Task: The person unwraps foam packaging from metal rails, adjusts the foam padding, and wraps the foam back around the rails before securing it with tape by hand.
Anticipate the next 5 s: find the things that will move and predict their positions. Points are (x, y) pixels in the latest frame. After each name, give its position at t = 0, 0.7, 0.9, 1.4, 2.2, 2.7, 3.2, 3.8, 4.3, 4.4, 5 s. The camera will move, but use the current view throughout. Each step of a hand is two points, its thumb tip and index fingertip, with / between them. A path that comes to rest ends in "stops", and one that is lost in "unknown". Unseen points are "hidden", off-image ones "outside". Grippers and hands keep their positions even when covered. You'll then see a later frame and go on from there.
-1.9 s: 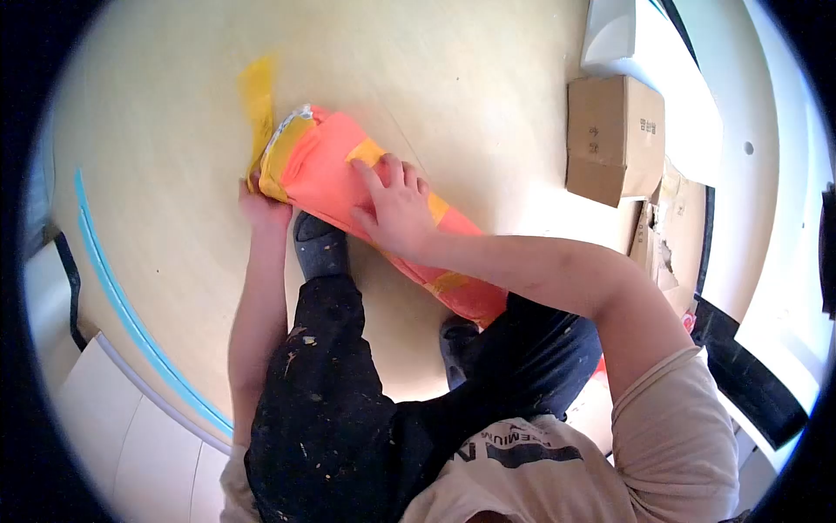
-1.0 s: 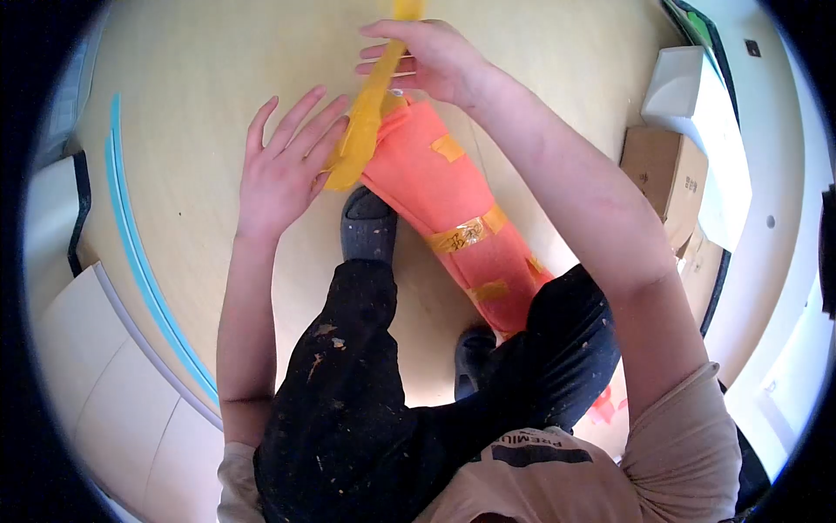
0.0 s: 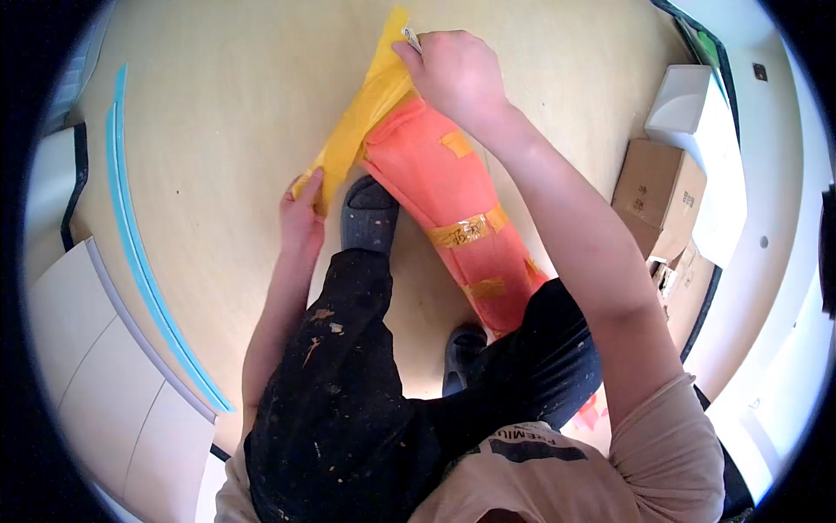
yellow tape strip: (358, 115) (396, 123) (396, 124) (404, 117) (378, 144) (376, 146) (380, 143) (386, 124) (357, 55) outside (403, 30)
metal rails in orange foam wrap: (486, 264) (486, 264) (486, 264) (476, 244) (470, 227) (463, 216) (453, 197) stops
left hand: (316, 173)/(316, 169) (358, 168)/(355, 163) (344, 167)/(340, 156) (437, 97)/(436, 103) (416, 104)/(403, 94) (402, 89)/(399, 92) (321, 174)/(322, 160) (353, 206)/(339, 202) (310, 16)/(312, 6) (319, 15)/(316, 1) (342, 76)/(343, 71)
right hand: (399, 50)/(435, 65) (444, 82)/(451, 107) (436, 81)/(446, 105) (461, 86)/(462, 98) (408, 105)/(423, 123) (416, 106)/(420, 110) (421, 114)/(416, 115) (453, 70)/(451, 58) (480, 11)/(477, 5) outside/(479, 0) outside

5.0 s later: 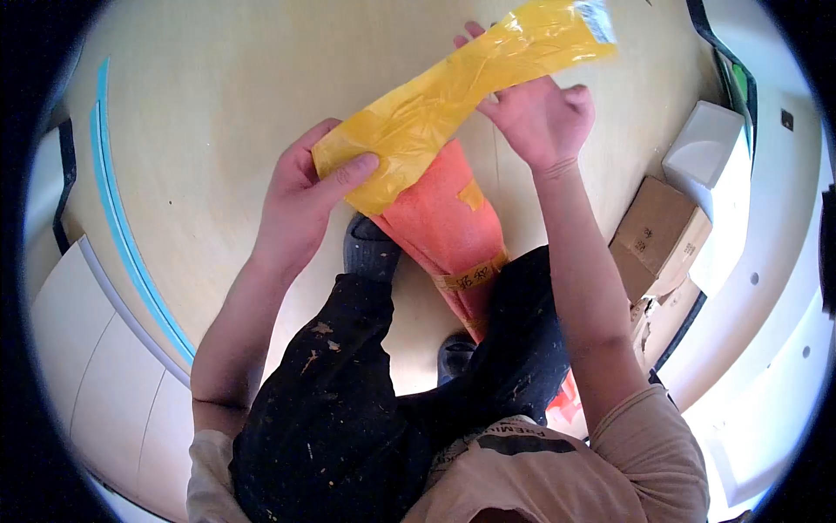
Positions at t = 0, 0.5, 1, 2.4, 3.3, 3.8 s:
yellow tape strip: (451, 94) (442, 140) (433, 141) (408, 148) (422, 170) (432, 156)
metal rails in orange foam wrap: (477, 290) (477, 290) (477, 290) (495, 282) (488, 290) (503, 286)
left hand: (371, 157)/(370, 139) (360, 228)/(360, 211) (355, 215)/(330, 193) (425, 138)/(435, 122) (458, 156)/(457, 139) (452, 137)/(450, 127)
right hand: (592, 74)/(502, 22) (479, 87)/(474, 82) (460, 100)/(458, 94) (447, 131)/(449, 144) (431, 178)/(434, 188) (473, 135)/(483, 122)

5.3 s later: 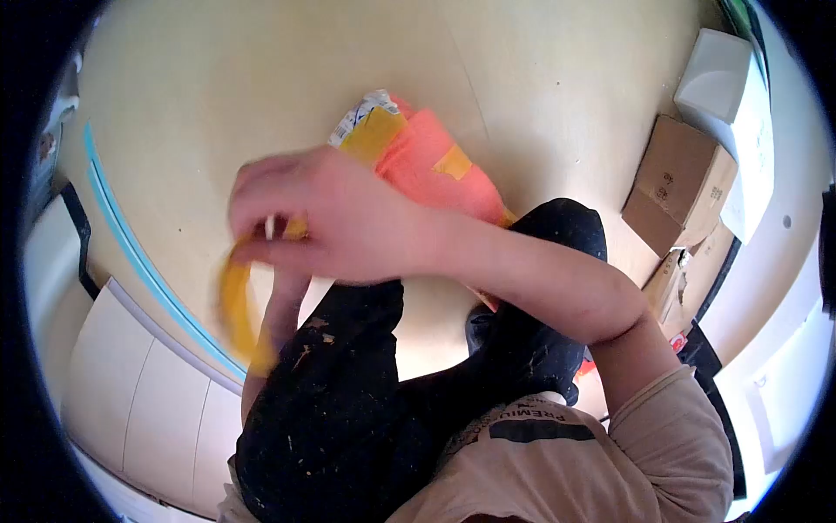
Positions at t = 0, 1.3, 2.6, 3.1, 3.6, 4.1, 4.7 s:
yellow tape strip: (238, 275) (496, 178) (202, 198) (360, 173) (371, 160) (369, 163) (359, 170)
metal rails in orange foam wrap: (477, 216) (478, 268) (476, 251) (469, 260) (479, 262) (480, 261) (478, 251)
left hand: (307, 210)/(300, 186) (370, 134)/(353, 108) (425, 216)/(409, 159) (417, 214)/(404, 174) (424, 210)/(404, 183) (418, 217)/(421, 185) (425, 212)/(419, 162)
right hand: (258, 258)/(253, 241) (450, 250)/(428, 229) (202, 230)/(203, 197) (396, 138)/(406, 123) (430, 126)/(441, 115) (444, 110)/(446, 119) (416, 117)/(433, 107)

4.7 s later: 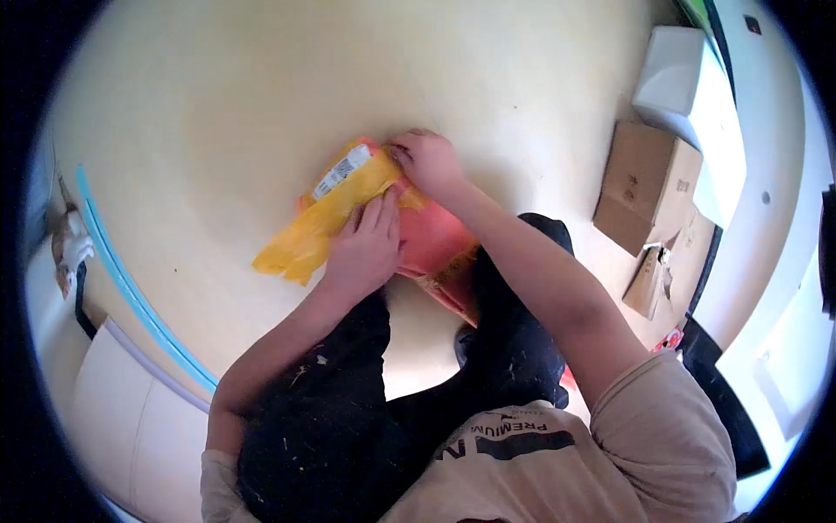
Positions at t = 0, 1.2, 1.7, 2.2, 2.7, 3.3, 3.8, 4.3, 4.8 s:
yellow tape strip: (337, 209) (348, 213) (352, 202) (341, 184) (358, 156) (444, 79) (471, 75) (471, 75) hidden
metal rails in orange foam wrap: (453, 275) (462, 283) (463, 281) (476, 296) (473, 274) (466, 252) (474, 282) stops
left hand: (399, 243)/(389, 199) (313, 243)/(317, 232) (330, 217)/(326, 204) (320, 188)/(339, 181) (320, 174)/(333, 157) (358, 80)/(340, 81) (365, 293)/(372, 256) (344, 235)/(373, 212) (413, 170)/(419, 150)
right hand: (384, 157)/(400, 146) (348, 202)/(388, 164) (342, 180)/(383, 168) (349, 168)/(387, 154) (542, 316)/(546, 283) (537, 285)/(537, 271) (558, 289)/(574, 265) (563, 290)/(569, 261) (626, 421)/(627, 412)

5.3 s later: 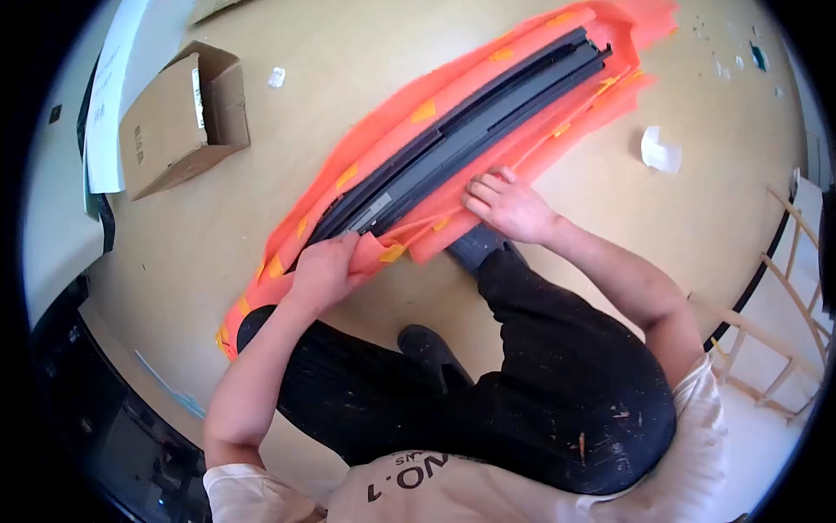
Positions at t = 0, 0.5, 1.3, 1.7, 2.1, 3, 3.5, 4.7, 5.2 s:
metal rails in orange foam wrap: (398, 180) (414, 154) (410, 156) (396, 169) (413, 183) (390, 194) (419, 192) (402, 197) (391, 193)
left hand: (359, 274)/(354, 248) (363, 150)/(352, 105) (375, 160)/(371, 130) (333, 183)/(331, 176) (438, 173)/(449, 132) (537, 207)/(538, 163) (473, 106)/(473, 60) (490, 170)/(494, 135) (493, 212)/(499, 187)
right hand: (482, 210)/(468, 195) (461, 171)/(464, 172) (519, 176)/(517, 156) (483, 202)/(487, 201) (624, 120)/(632, 119) (566, 139)/(574, 99) (609, 89)/(599, 82) (616, 123)/(629, 115) (563, 140)/(572, 122)

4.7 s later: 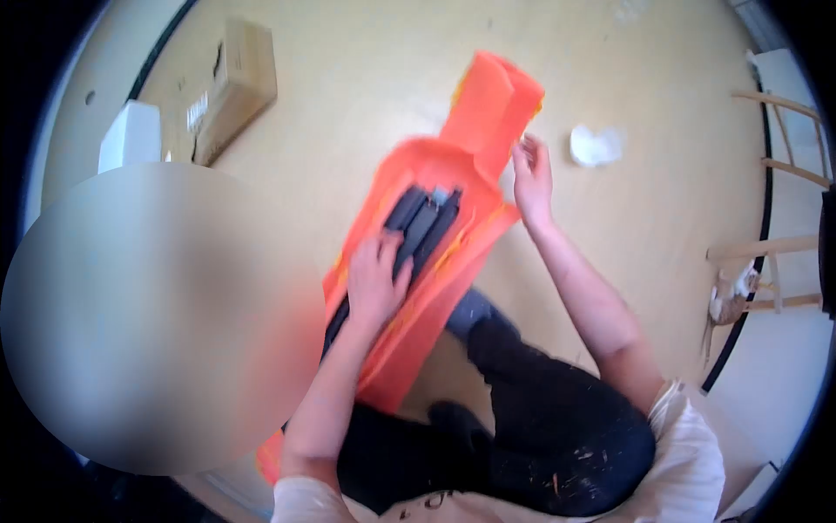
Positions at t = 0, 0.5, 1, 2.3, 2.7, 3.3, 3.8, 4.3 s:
metal rails in orange foam wrap: (366, 307) (360, 307) (345, 279) (390, 163) stops
small pink foam pad: hidden outside outside outside outside outside (459, 9) (461, 9)
left hand: (408, 265)/(397, 238) (430, 296)/(427, 274) (374, 263)/(369, 246) outside outside outside outside outside
right hand: (506, 162)/(518, 144) (479, 200)/(484, 177) (445, 151)/(439, 158) (466, 35)/(467, 21) outside outside (456, 17)/(463, 17) (456, 19)/(463, 16)

